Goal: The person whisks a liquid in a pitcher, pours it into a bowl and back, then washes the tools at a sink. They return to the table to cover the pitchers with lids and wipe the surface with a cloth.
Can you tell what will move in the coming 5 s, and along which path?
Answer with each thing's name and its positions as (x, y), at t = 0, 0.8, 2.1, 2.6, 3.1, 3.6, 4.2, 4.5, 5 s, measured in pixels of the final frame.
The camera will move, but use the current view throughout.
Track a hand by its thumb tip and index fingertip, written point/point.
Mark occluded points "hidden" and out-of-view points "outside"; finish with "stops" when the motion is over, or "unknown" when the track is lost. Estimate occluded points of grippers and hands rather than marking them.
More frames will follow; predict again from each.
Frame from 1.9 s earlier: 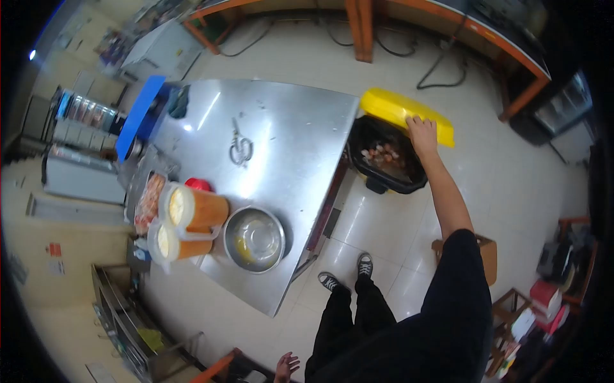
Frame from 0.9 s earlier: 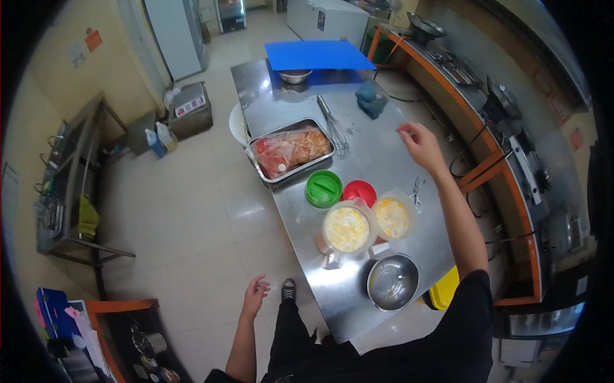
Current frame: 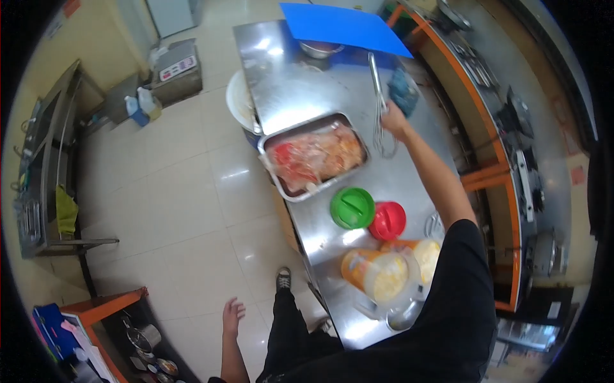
large metal whisk: (380, 103) (492, 320) (504, 350) (467, 345) (403, 328) (409, 334) (432, 341) (414, 340) (428, 354)
clear plastic pitcher of egg mixture: (379, 275) (379, 275) (381, 271) (370, 293) (371, 308) (375, 307) (384, 316) (382, 307) (384, 319)
left hand: (236, 305)/(236, 299) (451, 364)/(465, 338) (378, 302)/(371, 305) (368, 313)/(356, 321) (361, 331)/(347, 339) (360, 330)/(354, 334) (362, 330)/(359, 328) (358, 319)/(355, 320) (360, 326)/(356, 329)
right hand: (382, 116)/(381, 108) (465, 343)/(497, 319) unknown

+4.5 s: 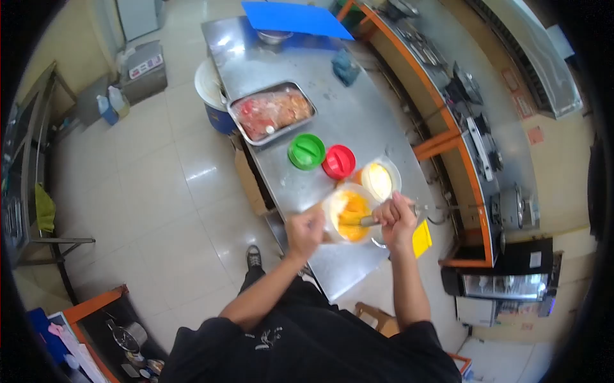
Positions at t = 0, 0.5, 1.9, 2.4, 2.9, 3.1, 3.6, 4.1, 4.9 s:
large metal whisk: (376, 219) (393, 228) (400, 231) (408, 215) (397, 227) (404, 229) (386, 240) (367, 207) (403, 228)
clear plastic pitcher of egg mixture: (343, 215) (349, 222) (348, 228) (351, 225) (347, 228) (350, 227) (346, 224) (356, 232) (348, 233)
left hand: (321, 215)/(320, 222) (323, 216)/(322, 226) (321, 222)/(320, 227) (323, 219)/(323, 226) (316, 226)/(313, 234) (317, 221)/(312, 233) (309, 219)/(305, 234) (319, 220)/(314, 233) (317, 222)/(314, 232)
right hand: (417, 189)/(413, 208) (430, 199)/(425, 221) (434, 203)/(427, 233) (480, 195)/(465, 216) (419, 204)/(412, 227) (410, 202)/(406, 225) (409, 223)/(401, 247) (384, 172)/(383, 194) (437, 204)/(425, 218)

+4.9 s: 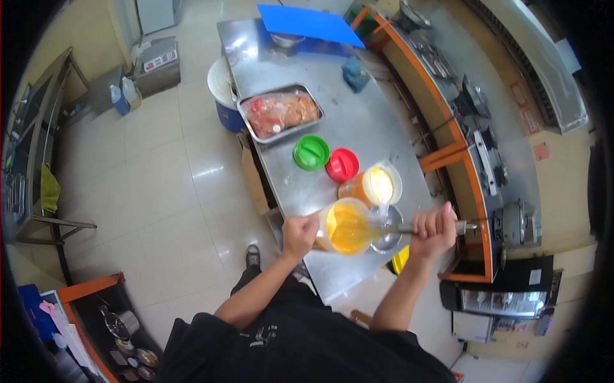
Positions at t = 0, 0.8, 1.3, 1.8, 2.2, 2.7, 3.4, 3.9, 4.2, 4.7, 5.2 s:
large metal whisk: (399, 228) (399, 230) (402, 227) (392, 225) (402, 227) (376, 224) (379, 224) (393, 232) (414, 231) (393, 213) (403, 217)
clear plastic pitcher of egg mixture: (343, 228) (352, 231) (346, 225) (355, 223) (348, 221) (343, 220) (346, 216) (344, 215) (349, 218) (346, 214) (347, 212)
left hand: (315, 218)/(311, 229) (325, 222)/(322, 232) (320, 207)/(316, 217) (330, 215)/(327, 224) (327, 214)/(323, 224) (322, 210)/(319, 221) (330, 208)/(327, 219) (322, 205)/(318, 217) (326, 209)/(322, 221) (323, 206)/(321, 218) (323, 200)/(321, 211)
right hand: (433, 205)/(421, 219) (447, 210)/(440, 209) (456, 201)/(446, 224) (422, 208)/(414, 221) (442, 212)/(436, 229) (426, 204)/(418, 220) (382, 208)/(378, 224) (408, 217)/(401, 231) (437, 220)/(419, 235) (424, 194)/(419, 195) (435, 181)/(429, 203)

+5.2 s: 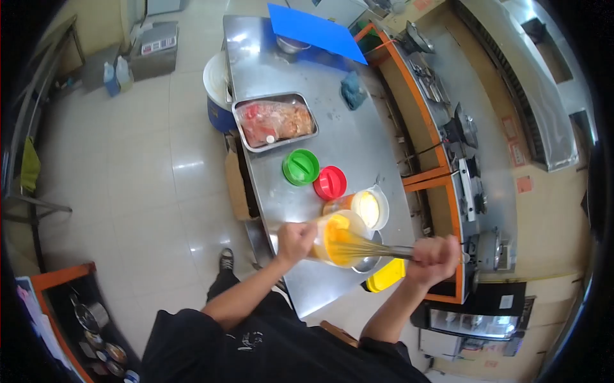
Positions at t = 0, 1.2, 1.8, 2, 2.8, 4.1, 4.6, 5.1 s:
large metal whisk: (395, 252) (394, 239) (409, 258) (361, 245) (346, 246) (384, 255) (398, 268) (406, 280)
clear plastic pitcher of egg mixture: (338, 238) (332, 237) (328, 238) stops
green round pitcher lid: (300, 167) (300, 167) (300, 167) (300, 167) (300, 167) (301, 167) (297, 165) (320, 151)
left hand: (315, 224)/(310, 234) (312, 229)/(306, 240) (311, 236)/(306, 247) (311, 236)/(307, 246) (317, 240)/(315, 245) (287, 168)/(281, 163) (290, 162)/(283, 159) (312, 151)/(311, 151)
right hand: (431, 221)/(422, 242) (422, 222)/(414, 243) (445, 254)/(433, 270) (372, 230)/(367, 242) (347, 233)/(345, 250) (439, 252)/(428, 270) (441, 273)/(426, 290) (442, 295)/(427, 305)

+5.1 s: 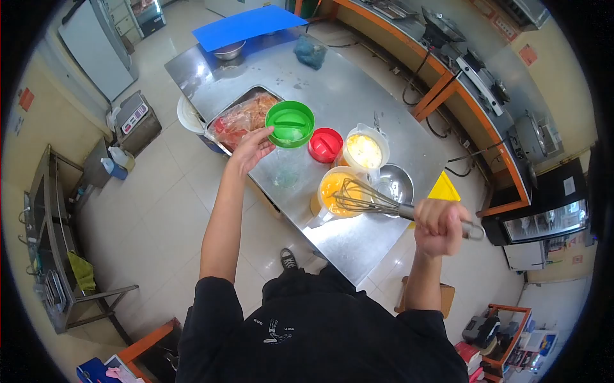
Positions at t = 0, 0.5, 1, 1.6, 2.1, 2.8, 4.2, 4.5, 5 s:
large metal whisk: (400, 210) (418, 224) (431, 210) (434, 197) (421, 175) (435, 147) (431, 127) (430, 128) (389, 137)
clear plastic pitcher of egg mixture: (340, 195) (340, 195) (340, 195) (340, 195) (340, 195) (340, 195) (354, 199) (335, 205) (335, 205)
green round pitcher lid: (290, 124) (298, 131) (297, 153) (303, 184) (308, 190) (344, 190) stops
left hand: (271, 129)/(273, 129) (280, 137)/(284, 137) (293, 174)/(290, 165) (318, 213)/(304, 198) (335, 223)/(312, 209) (353, 221)/(360, 195) (386, 211)/(383, 184) (392, 216)/(376, 204) (381, 175)/(369, 176)
right hand: (455, 212)/(444, 231) (457, 241)/(441, 254) (471, 210)/(463, 225) (478, 180)/(472, 198) (461, 162)/(460, 177) (475, 136)/(474, 151) (464, 107)/(464, 122) (450, 103)/(450, 121) (381, 122)/(386, 137)

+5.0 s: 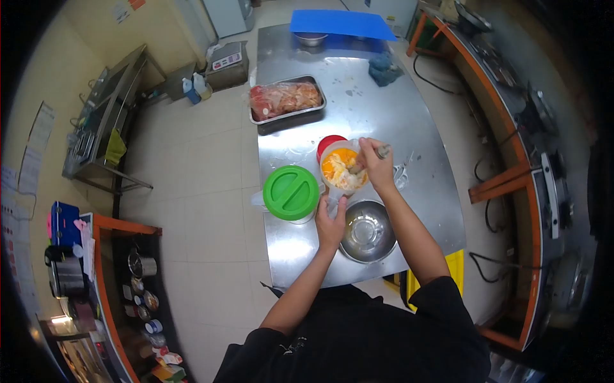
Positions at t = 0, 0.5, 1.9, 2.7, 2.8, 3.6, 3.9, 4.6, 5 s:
large metal whisk: (365, 161) (381, 165) (229, 324) (232, 318) (245, 331) (249, 324) (247, 307) (262, 307) (272, 305)
clear plastic pitcher of egg mixture: (342, 170) (358, 166) (250, 299) (246, 299) (248, 303) (258, 296) (264, 297) (263, 288) (261, 287)
left hand: (344, 200)/(335, 194) (346, 180)/(349, 190) (221, 301)/(231, 310) (219, 297)/(227, 304) (218, 295)/(227, 300) (227, 281)/(235, 292) (237, 291)/(242, 299) (235, 278)/(239, 289) (234, 277)/(240, 286)
right hand: (362, 139)/(361, 159) (384, 142)/(385, 164) (237, 322)/(244, 323) (240, 304)/(250, 327) (258, 329)/(265, 348) (250, 293)/(253, 313) (271, 303)/(270, 324) (294, 316)/(293, 328) (292, 293)/(290, 316)

